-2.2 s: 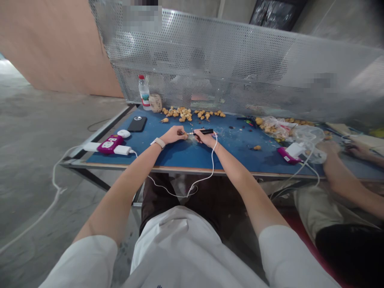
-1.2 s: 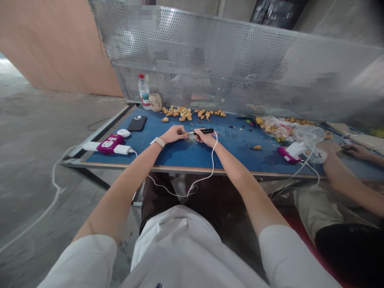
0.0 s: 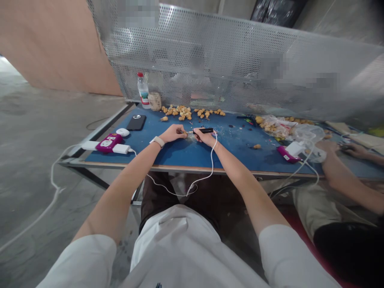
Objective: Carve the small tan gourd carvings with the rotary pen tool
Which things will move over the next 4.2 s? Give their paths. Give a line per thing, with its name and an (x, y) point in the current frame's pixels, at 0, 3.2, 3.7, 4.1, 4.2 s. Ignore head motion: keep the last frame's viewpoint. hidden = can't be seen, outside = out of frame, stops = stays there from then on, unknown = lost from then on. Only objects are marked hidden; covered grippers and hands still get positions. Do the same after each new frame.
black rotary pen tool: (203, 130) (209, 141) (212, 138) (207, 129) (206, 130)

